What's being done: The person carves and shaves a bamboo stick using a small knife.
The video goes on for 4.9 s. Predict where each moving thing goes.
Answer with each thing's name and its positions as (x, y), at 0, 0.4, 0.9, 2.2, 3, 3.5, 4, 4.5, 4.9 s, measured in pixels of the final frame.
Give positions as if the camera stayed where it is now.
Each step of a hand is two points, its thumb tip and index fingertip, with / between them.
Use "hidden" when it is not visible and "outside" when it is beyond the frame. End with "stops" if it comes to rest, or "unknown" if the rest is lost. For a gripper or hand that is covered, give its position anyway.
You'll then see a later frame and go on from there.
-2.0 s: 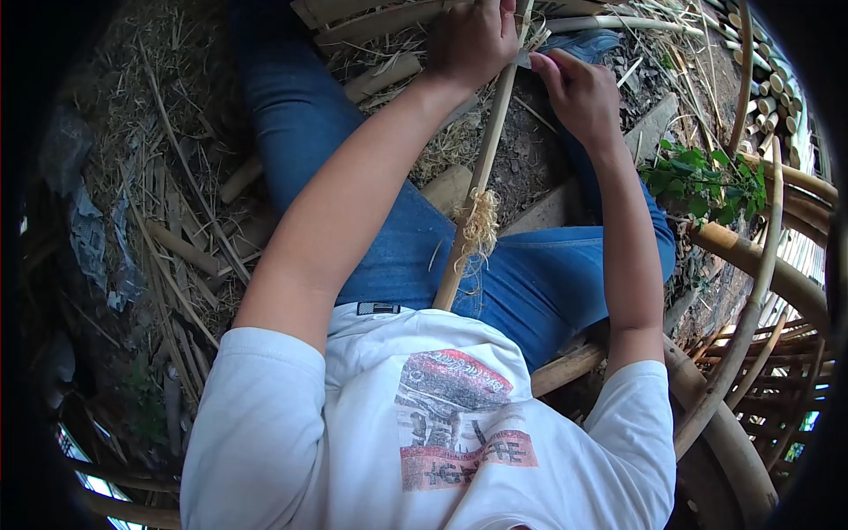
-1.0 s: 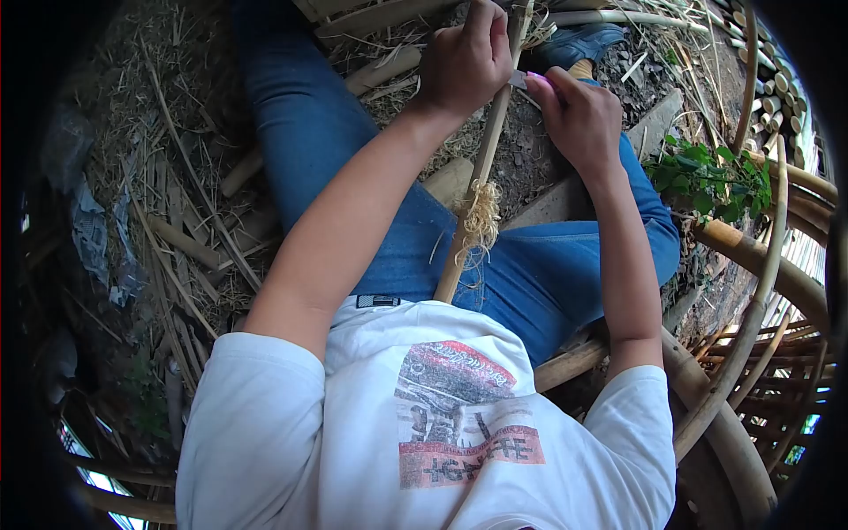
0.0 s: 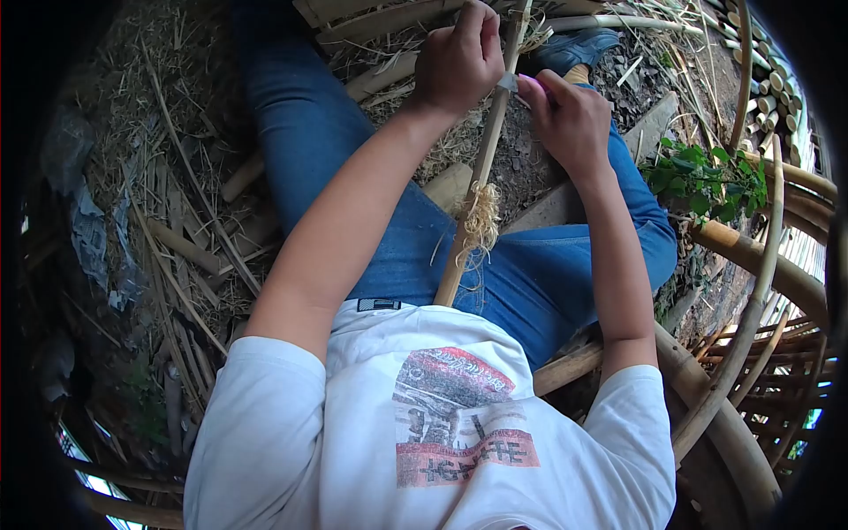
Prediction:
small knife with pink handle: (518, 83) (509, 104) (503, 136) (495, 164) (521, 78) (525, 53) (523, 72) (527, 79) (520, 102)
left hand: (488, 23)/(487, 25) (488, 45)/(476, 48) (479, 74)/(469, 79) (476, 101)/(464, 108) (499, 23)/(498, 17) outside (502, 12)/(499, 12) (537, 23)/(535, 18) (509, 44)/(515, 41)
right hand: (514, 81)/(537, 94) (506, 103)/(531, 116) (498, 135)/(526, 151) (492, 167)/(519, 176) (517, 78)/(543, 90) (522, 52)/(543, 63) (521, 70)/(544, 84) (523, 76)/(530, 94) (515, 100)/(527, 121)

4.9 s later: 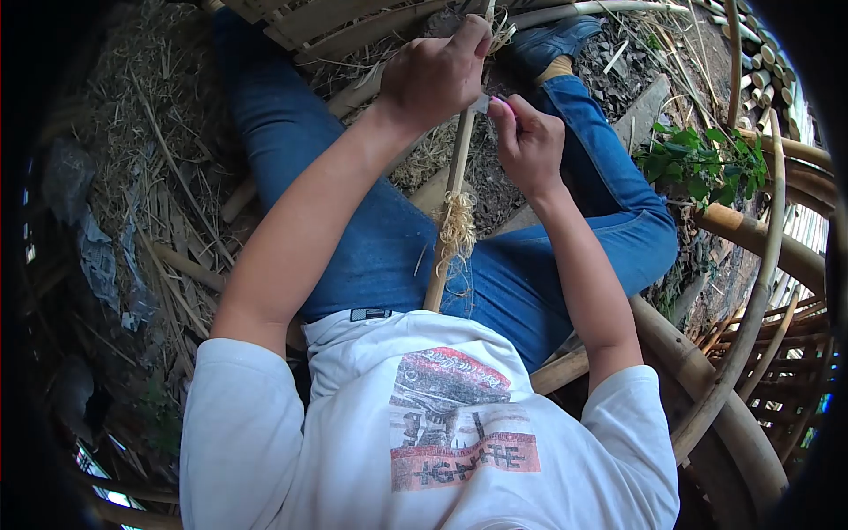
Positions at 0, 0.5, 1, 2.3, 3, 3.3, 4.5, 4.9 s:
small knife with pink handle: (490, 103) (492, 79) (487, 101) (478, 76) (472, 141) (476, 107) (492, 91) (482, 147)
left hand: (472, 46)/(476, 42) (477, 21)/(475, 23) (472, 40)/(464, 41) (450, 21)/(442, 24) (444, 83)/(438, 90) (453, 43)/(440, 43) (488, 32)/(484, 27) (461, 90)/(471, 81)
right hand: (485, 102)/(502, 122) (486, 75)/(506, 94) (482, 101)/(499, 116) (475, 72)/(497, 87) (468, 141)/(494, 155) (474, 104)/(500, 119) (489, 87)/(501, 105) (475, 146)/(493, 167)

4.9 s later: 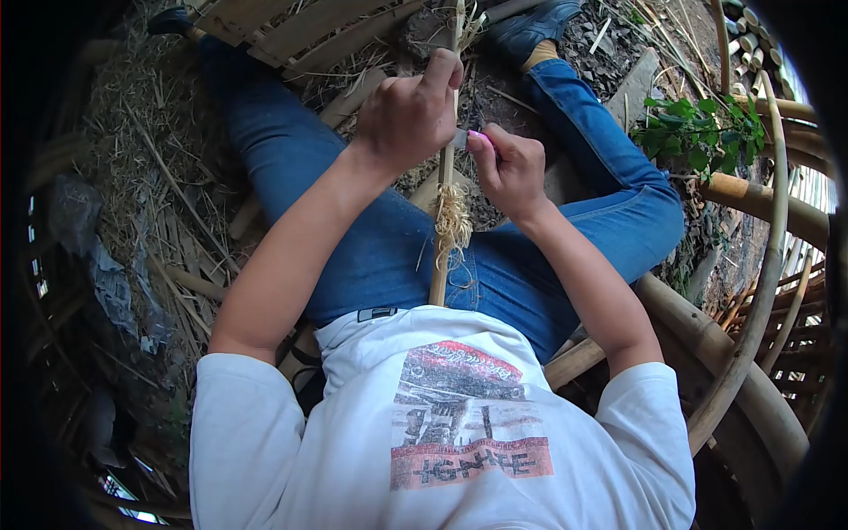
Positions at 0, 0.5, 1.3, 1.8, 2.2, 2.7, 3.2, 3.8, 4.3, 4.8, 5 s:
small knife with pink handle: (469, 138) (457, 97) (455, 147) (465, 65) (463, 88) (465, 134) (478, 80) (477, 104) (471, 125) (459, 61) (461, 72)
left hand: (440, 84)/(448, 74) (417, 47)/(416, 45) (415, 100)/(411, 99) (424, 25)/(419, 20) (426, 43)/(415, 54) (429, 80)/(420, 87) (464, 37)/(479, 16) (465, 55)/(469, 42) (444, 73)/(439, 67) (406, 17)/(407, 20) (414, 27)/(413, 32)
right hand: (462, 138)/(483, 156) (454, 100)/(483, 108) (453, 149)/(485, 156) (461, 62)/(498, 69) (460, 88)/(496, 94) (463, 133)/(494, 143) (478, 76)/(482, 92) (476, 104)/(480, 118) (471, 124)/(495, 143) (454, 60)/(494, 69) (455, 71)/(498, 79)

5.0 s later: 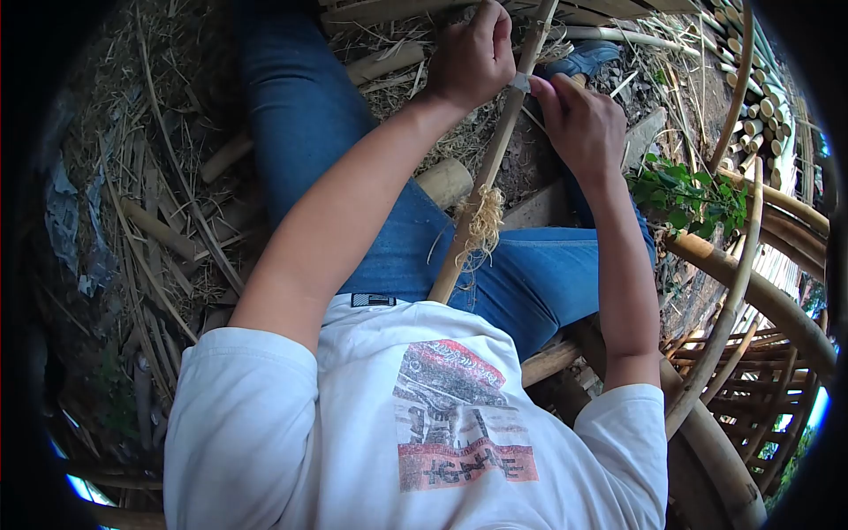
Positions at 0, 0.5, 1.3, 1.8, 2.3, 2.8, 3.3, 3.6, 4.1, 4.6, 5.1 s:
small knife with pink handle: (530, 83) (515, 134) (541, 85) (529, 110) (521, 133) (533, 65) (521, 103) (511, 142) (541, 86) (531, 105) (520, 131)
left hand: (505, 24)/(500, 27) (497, 71)/(489, 75) (551, 35)/(550, 25) (539, 59)/(546, 59) (507, 75)/(509, 74) (509, 9)/(496, 14) (496, 45)/(483, 53) (492, 79)/(479, 84) (553, 39)/(558, 32) (546, 61)/(552, 58) (520, 70)/(512, 70)
right hand: (529, 82)/(559, 103) (512, 132)/(540, 153) (539, 81)/(539, 97) (527, 108)/(526, 125) (519, 133)/(537, 155) (531, 61)/(552, 72) (520, 101)/(548, 116) (511, 142)/(537, 161) (538, 83)/(542, 101) (528, 104)/(526, 124) (514, 131)/(529, 151)

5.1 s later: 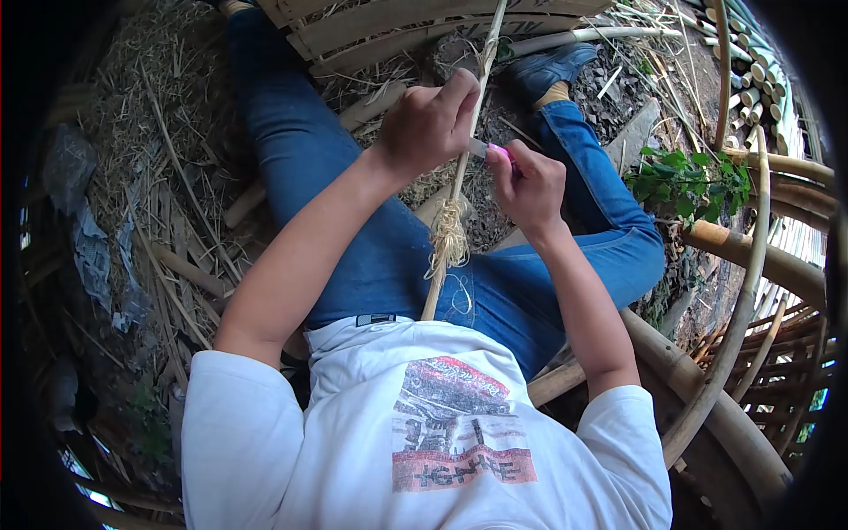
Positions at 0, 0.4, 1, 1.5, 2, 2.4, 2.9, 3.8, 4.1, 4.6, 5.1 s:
small knife with pink handle: (488, 150) (461, 94) (491, 106) (491, 129) (485, 164) (501, 87) (499, 110) (500, 83) (491, 141) (492, 118) (490, 140)
left hand: (474, 94)/(465, 95) (431, 63)/(423, 74) (463, 61)/(452, 73) (467, 80)/(455, 92) (460, 113)/(455, 114) (471, 39)/(461, 51) (476, 61)/(464, 71) (466, 36)/(463, 37) (469, 90)/(457, 101) (466, 75)/(459, 83) (466, 89)/(456, 98)
right hand: (483, 151)/(504, 167) (466, 94)/(496, 92) (489, 104)/(515, 107) (490, 130)/(521, 142) (484, 166)/(513, 178) (499, 86)/(523, 91) (497, 108)/(527, 119) (497, 81)/(526, 93) (489, 140)/(521, 154) (490, 121)/(523, 132) (488, 140)/(520, 153)

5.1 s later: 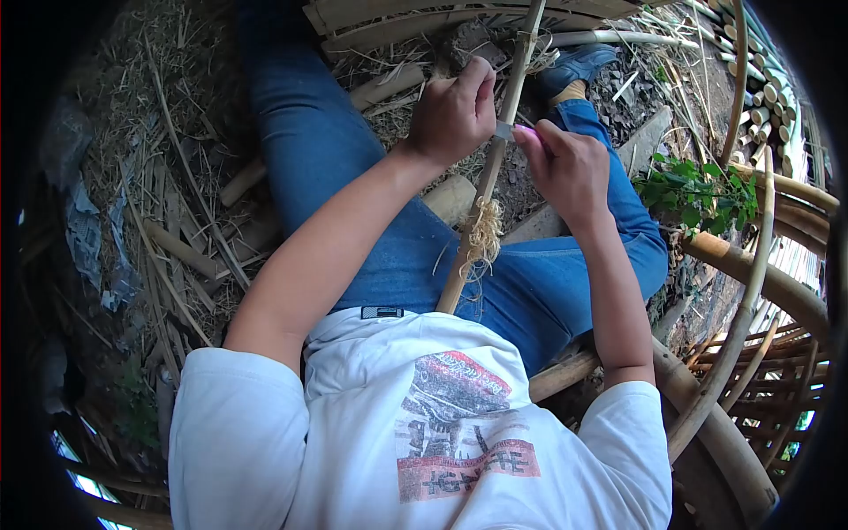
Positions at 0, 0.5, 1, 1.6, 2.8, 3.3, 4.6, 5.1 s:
small knife with pink handle: (514, 132) (529, 70) (527, 95) (522, 85) (530, 83) (523, 137) (519, 79) (526, 75)
left hand: (494, 78)/(484, 85) (498, 22)/(495, 24) (526, 48)/(523, 42) (499, 34)/(487, 43) (520, 29)/(518, 26) (523, 86)/(521, 84) (505, 26)/(498, 30) (528, 25)/(524, 24)
right hand: (513, 133)/(543, 149) (527, 68)/(552, 84) (523, 96)/(534, 117) (522, 84)/(543, 94) (526, 78)/(543, 101) (520, 135)/(525, 153) (519, 80)/(525, 96) (524, 76)/(525, 92)

